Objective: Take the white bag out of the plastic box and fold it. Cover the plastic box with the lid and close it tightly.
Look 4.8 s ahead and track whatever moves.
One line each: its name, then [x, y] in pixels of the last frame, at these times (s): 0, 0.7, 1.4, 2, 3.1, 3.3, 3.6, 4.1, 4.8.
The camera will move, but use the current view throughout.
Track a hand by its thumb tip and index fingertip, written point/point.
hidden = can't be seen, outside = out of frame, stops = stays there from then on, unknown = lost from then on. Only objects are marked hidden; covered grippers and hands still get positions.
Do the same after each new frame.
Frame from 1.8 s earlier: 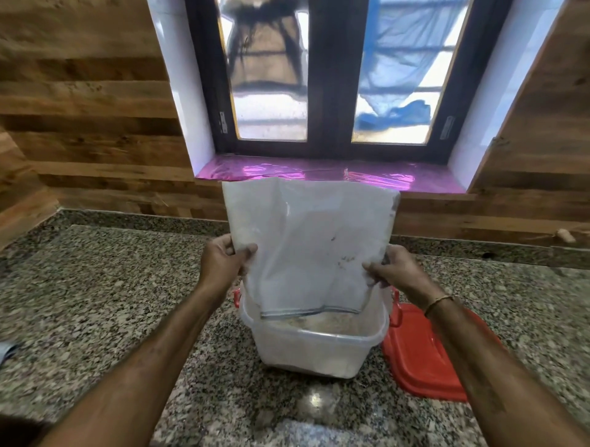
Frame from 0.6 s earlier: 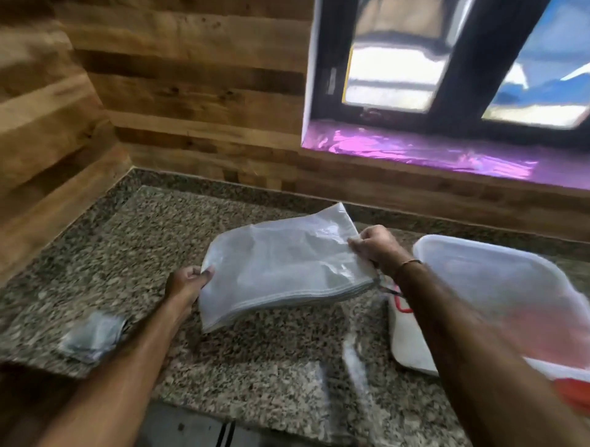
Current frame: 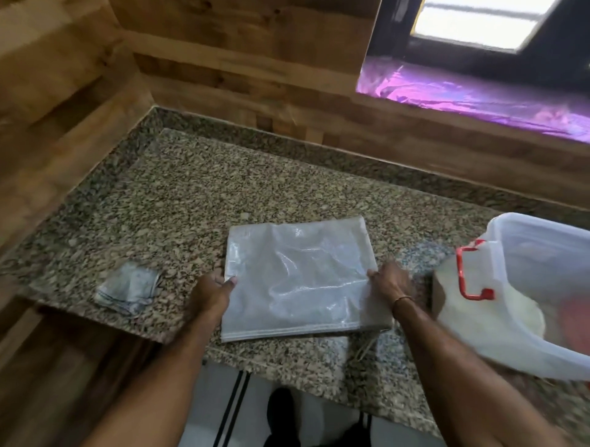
white plastic bag: [302, 278] [282, 265] stops
red box lid: [575, 324] [575, 324] outside [549, 335] [561, 248] [523, 260] [516, 268] [521, 270] [524, 271]
left hand: [237, 277]/[226, 286] [426, 205]/[394, 177] outside outside outside/[559, 210] [580, 252]/[492, 229] [535, 254]/[476, 239] [539, 259]/[463, 252] [537, 258]/[495, 246]
right hand: [368, 271]/[380, 276] [507, 202]/[516, 195] outside outside outside outside outside outside outside

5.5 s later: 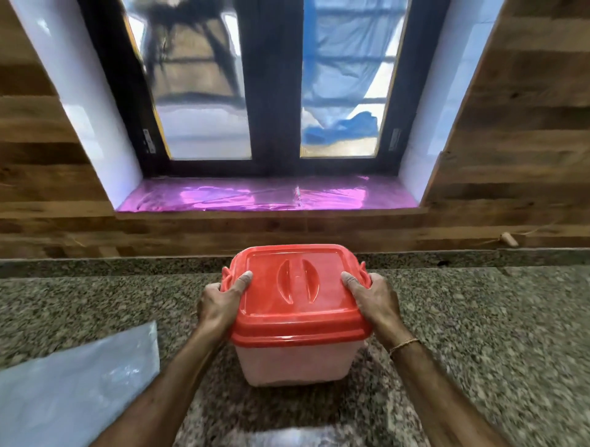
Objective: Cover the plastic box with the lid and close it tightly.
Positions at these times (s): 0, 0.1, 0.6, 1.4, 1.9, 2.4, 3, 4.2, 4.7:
white plastic bag: [74, 392] [74, 392] [74, 392] [107, 399] [155, 399] [184, 404] [193, 416] [185, 297] [186, 399]
red box lid: [297, 290] [310, 271] [325, 242] [331, 236] stops
translucent plastic box: [297, 358] [308, 335] [320, 301] [337, 279] stops
left hand: [248, 271]/[242, 294] [267, 253]/[260, 273] [290, 223]/[279, 241] [105, 365]/[71, 364] outside [72, 399]/[55, 392] [79, 406]/[82, 431] [92, 337]/[79, 359] outside
right hand: [344, 272]/[355, 281] [354, 255]/[364, 264] [363, 226]/[374, 234] [177, 379]/[199, 359] [176, 377]/[180, 383] [181, 412]/[189, 404] [207, 400]/[207, 407] [215, 303]/[214, 320] [227, 398]/[228, 413]

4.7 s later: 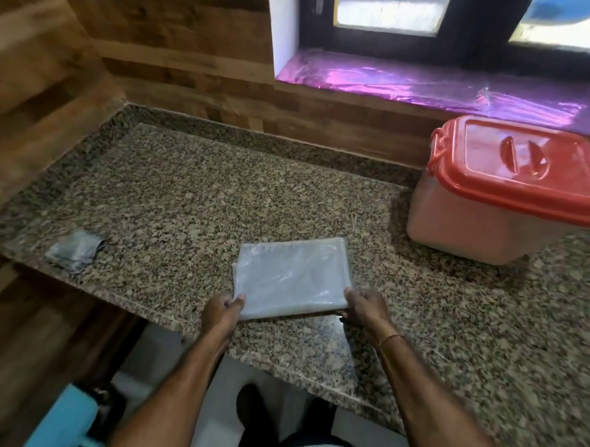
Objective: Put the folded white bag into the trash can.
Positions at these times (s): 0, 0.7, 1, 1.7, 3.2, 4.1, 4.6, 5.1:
white plastic bag: [293, 277] [289, 282] [291, 288] [303, 287] [71, 377] outside outside outside
left hand: [242, 296]/[232, 309] [245, 304]/[243, 318] [249, 328]/[235, 286] [273, 307]/[253, 277] outside outside outside outside
right hand: [346, 290]/[346, 303] [344, 287]/[351, 302] [342, 290]/[351, 300] [308, 297]/[313, 298] [40, 414]/[59, 438] outside outside outside

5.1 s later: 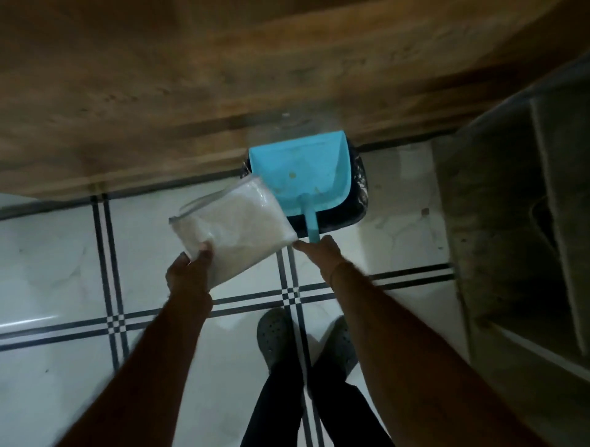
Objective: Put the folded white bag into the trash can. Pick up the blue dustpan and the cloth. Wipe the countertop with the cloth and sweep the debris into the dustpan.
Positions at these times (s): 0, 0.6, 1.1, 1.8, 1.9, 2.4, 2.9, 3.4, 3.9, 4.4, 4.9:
white plastic bag: [235, 230] [259, 201] [276, 191] [287, 192] [287, 192] [287, 192] [287, 192] [287, 192] [287, 192] hidden hidden
blue dustpan: [302, 175] [410, 199] [375, 215] hidden hidden hidden hidden hidden hidden hidden hidden
left hand: [210, 238]/[208, 246] [240, 204]/[239, 216] [285, 207]/[281, 206] unknown
right hand: [291, 240]/[314, 241] [397, 264]/[394, 271] [381, 268]/[378, 281] outside unknown

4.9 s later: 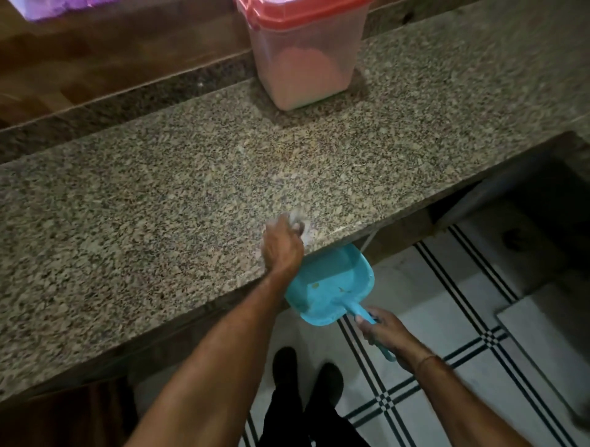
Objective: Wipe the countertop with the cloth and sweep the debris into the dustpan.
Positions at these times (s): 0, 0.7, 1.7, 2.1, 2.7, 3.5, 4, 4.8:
blue dustpan: [330, 284] [328, 272] [347, 270] [357, 272] [379, 269] [427, 243] [442, 233] [419, 257]
small grey cloth: [296, 226] [216, 177] [329, 179] [351, 173] [381, 163] [353, 102] [409, 110] [420, 182]
left hand: [292, 222]/[291, 221] [221, 180]/[213, 177] [323, 167]/[327, 165] unknown
right hand: [357, 318]/[356, 323] [353, 295]/[351, 295] [367, 306]/[366, 308] [375, 314]/[374, 316] [394, 313]/[392, 315] [454, 284]/[449, 285] [474, 274]/[469, 274] [446, 301]/[442, 298]

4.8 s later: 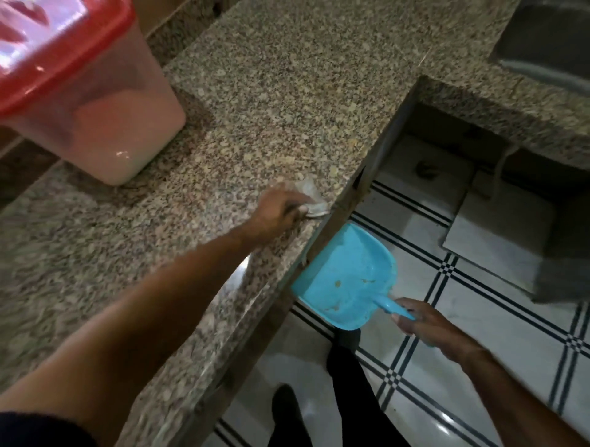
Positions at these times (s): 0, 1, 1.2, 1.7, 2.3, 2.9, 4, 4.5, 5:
blue dustpan: [348, 277] [287, 365] [276, 365] [280, 360] [293, 356] [287, 353] [289, 359] [290, 360] [282, 363]
small grey cloth: [310, 200] [235, 313] [142, 302] [209, 301] [165, 363] [143, 374] [247, 305] [266, 325] [231, 308]
left hand: [304, 206]/[308, 203] [234, 315]/[246, 308] [140, 301]/[159, 296] [207, 302]/[213, 293] [181, 377]/[151, 380] [148, 388]/[129, 392] [245, 312]/[239, 316] [268, 335]/[260, 329] [222, 313]/[222, 323]
right hand: [392, 315]/[387, 312] [329, 420]/[324, 419] [324, 421]/[319, 416] [338, 398]/[334, 399] [349, 372]/[345, 373] [343, 365]/[342, 368] [346, 375]/[341, 375] [334, 380]/[332, 380] [332, 383]/[329, 378]

